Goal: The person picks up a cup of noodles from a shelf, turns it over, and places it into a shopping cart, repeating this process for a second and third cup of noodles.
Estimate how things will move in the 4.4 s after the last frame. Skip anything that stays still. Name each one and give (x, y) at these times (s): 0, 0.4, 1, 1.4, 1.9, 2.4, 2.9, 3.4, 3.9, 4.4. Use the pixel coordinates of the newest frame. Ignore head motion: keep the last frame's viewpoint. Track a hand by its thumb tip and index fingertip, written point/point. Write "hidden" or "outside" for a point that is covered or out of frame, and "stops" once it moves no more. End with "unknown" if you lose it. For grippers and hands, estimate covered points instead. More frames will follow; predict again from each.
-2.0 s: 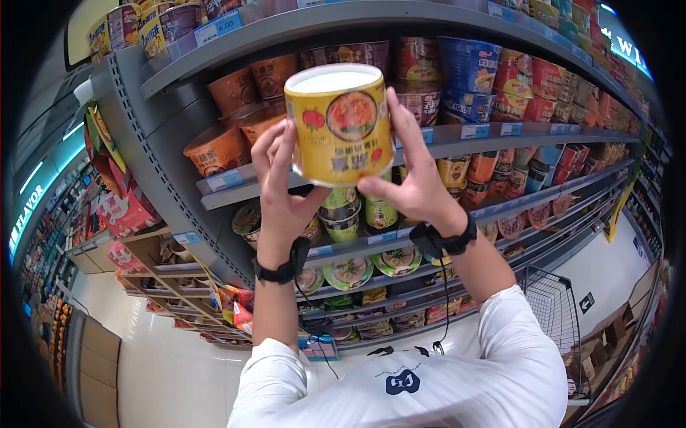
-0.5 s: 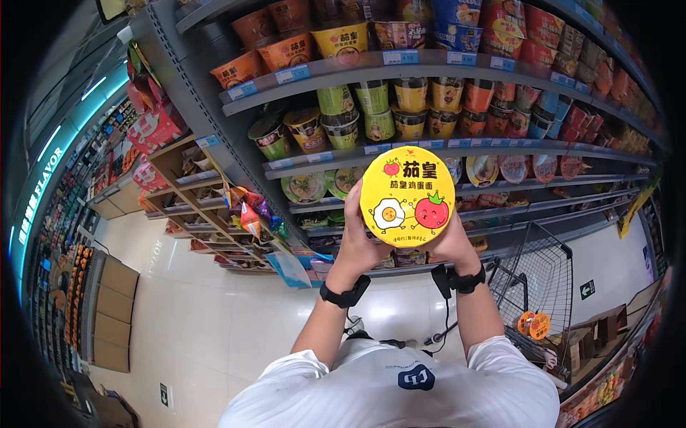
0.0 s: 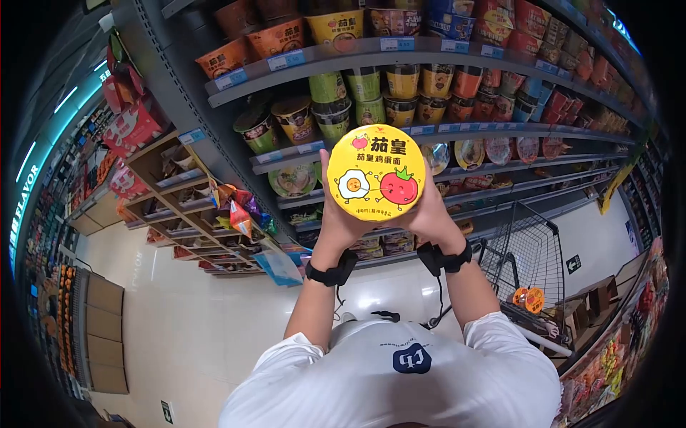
yellow noodle cup: (376, 173) (393, 162) (396, 165) (381, 176) (381, 173) (353, 160) (365, 159) (464, 174) (551, 201) (567, 251)
left hand: (393, 216)/(325, 155) (383, 207)/(351, 153) (386, 192)/(352, 154) (364, 186)/(355, 162) (359, 183)/(362, 163) (349, 179)/(340, 156) (365, 183)/(353, 153) (435, 196)/(441, 164) (529, 192)/(530, 180) (561, 231)/(556, 237)
right hand: (382, 217)/(405, 151) (392, 199)/(416, 149) (399, 182)/(419, 152) (403, 182)/(399, 161) (409, 181)/(411, 157) (389, 174)/(408, 145) (372, 182)/(405, 155) (450, 205)/(490, 180) (528, 228)/(563, 210) (570, 259)/(572, 260)

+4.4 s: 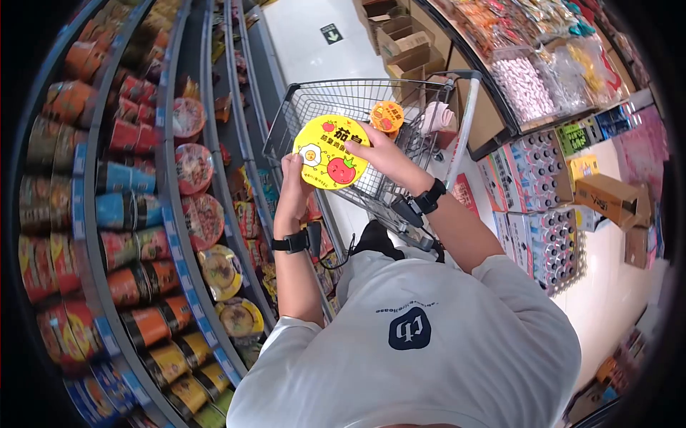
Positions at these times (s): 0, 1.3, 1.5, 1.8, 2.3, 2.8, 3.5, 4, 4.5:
yellow noodle cup: (331, 152) (370, 162) (365, 151) (372, 154) (378, 154) (384, 159) stops
wire shopping cart: (370, 139) (370, 139) (370, 139) (370, 139) (370, 139) (370, 139) (375, 138) (370, 149) (380, 159)
left hand: (297, 154)/(306, 153) (369, 144)/(372, 147) (362, 137)/(362, 142) (364, 147)/(365, 151) (366, 151)/(369, 149) (372, 157)/(373, 156) (335, 151)/(337, 152) (328, 285)/(332, 285) (383, 350)/(386, 348)
right hand: (345, 143)/(343, 124) (379, 165)/(395, 163) (371, 151)/(381, 151) (374, 155)/(383, 159) (381, 160)/(391, 160) (387, 166)/(395, 168) (363, 174)/(364, 179) (359, 200)/(356, 198) (376, 207)/(374, 196)

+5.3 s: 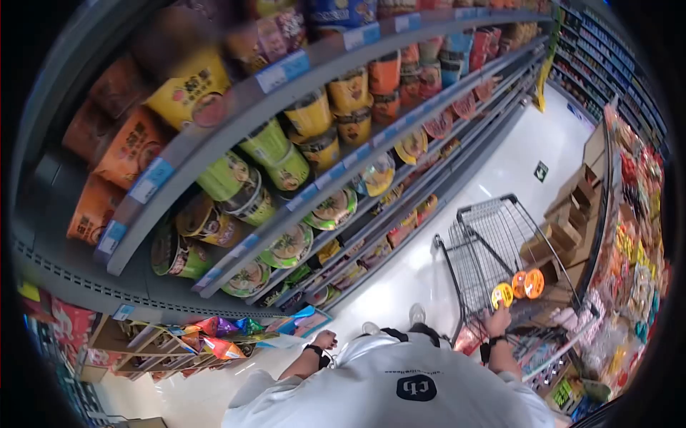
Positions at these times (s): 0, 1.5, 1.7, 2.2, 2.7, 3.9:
orange noodle cup: (131, 150) (124, 154) (128, 145) (83, 127) (189, 205) (259, 210)
wire shopping cart: (506, 273) (522, 282) stops
left hand: (335, 333)/(336, 337) (111, 186)/(77, 181) (122, 180)/(92, 174) (74, 170)/(27, 184) (155, 280)/(134, 230) (225, 266)/(228, 234)
right hand: (489, 311)/(500, 302) (128, 147)/(131, 114) (135, 160)/(141, 131) (80, 161)/(89, 71) (189, 227)/(197, 142) (277, 237)/(266, 180)

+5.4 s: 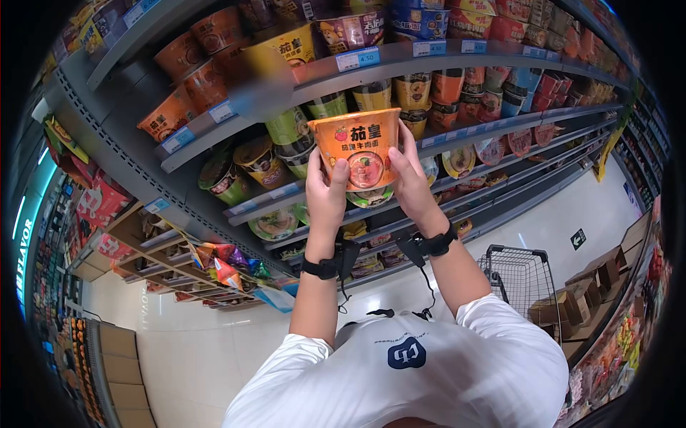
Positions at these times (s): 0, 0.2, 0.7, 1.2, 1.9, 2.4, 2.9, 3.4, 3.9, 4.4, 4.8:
orange noodle cup: (357, 149) (378, 151) (412, 166) (537, 242) (566, 321) (533, 338) (537, 343) (544, 352) (532, 350) (512, 351) (516, 347)
left hand: (342, 158)/(335, 143) (354, 157)/(354, 141) (393, 161)/(414, 155) (512, 211)/(529, 226) (541, 328)/(560, 301) (534, 331)/(530, 328) (535, 337)/(534, 333) (537, 343)/(538, 340) (525, 343)/(525, 336) (507, 340)/(512, 338) (514, 313)/(512, 312)
right hand: (392, 149)/(393, 120) (404, 154)/(404, 130) (421, 192)/(462, 165) (510, 253)/(559, 258) (560, 337)/(556, 330) (527, 345)/(528, 349) (534, 351)/(527, 357) (534, 357)/(532, 363) (517, 355)/(518, 363) (502, 354)/(498, 360) (501, 350)/(498, 352)

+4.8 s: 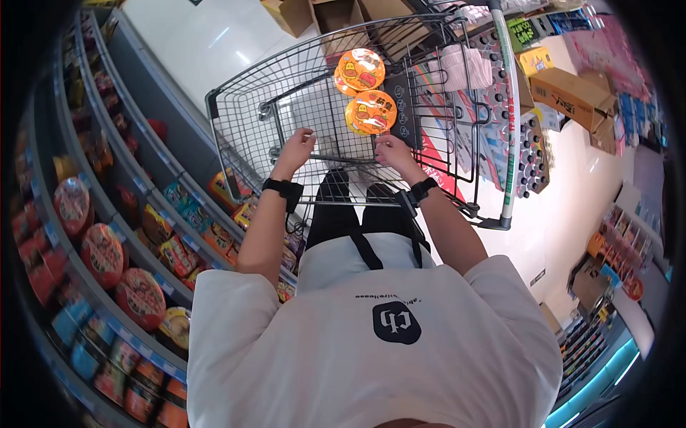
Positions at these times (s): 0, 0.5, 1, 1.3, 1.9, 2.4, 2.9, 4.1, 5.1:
wire shopping cart: (348, 118) (339, 160) (314, 301) outside stops
left hand: (314, 138)/(311, 133) (304, 270)/(301, 267) (373, 299)/(377, 299) (373, 318)/(373, 316) outside outside outside outside outside
right hand: (378, 146)/(378, 141) (355, 202)/(355, 181) (307, 227)/(292, 204) (255, 308)/(247, 303) outside outside outside outside outside

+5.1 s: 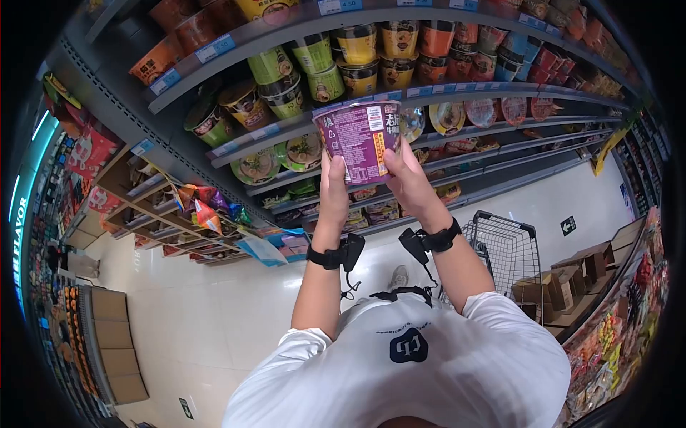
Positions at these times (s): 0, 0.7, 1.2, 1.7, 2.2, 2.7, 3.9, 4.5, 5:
purple noodle cup: (359, 141) (377, 143) (380, 140) (373, 148) (371, 152) (368, 152) (371, 154) (444, 177) (504, 223)
left hand: (336, 155)/(342, 139) (347, 154)/(337, 141) (359, 153)/(361, 135) (350, 160)/(356, 143) (347, 160)/(357, 145) (356, 163)/(350, 146) (377, 199)/(345, 156) (455, 174)/(450, 161) (526, 209)/(520, 215)
right hand: (386, 149)/(379, 128) (394, 155)/(413, 122) (409, 152)/(404, 130) (408, 153)/(397, 135) (404, 158)/(396, 138) (393, 167)/(410, 134) (379, 203)/(412, 143) (478, 193)/(473, 187) (525, 236)/(530, 238)

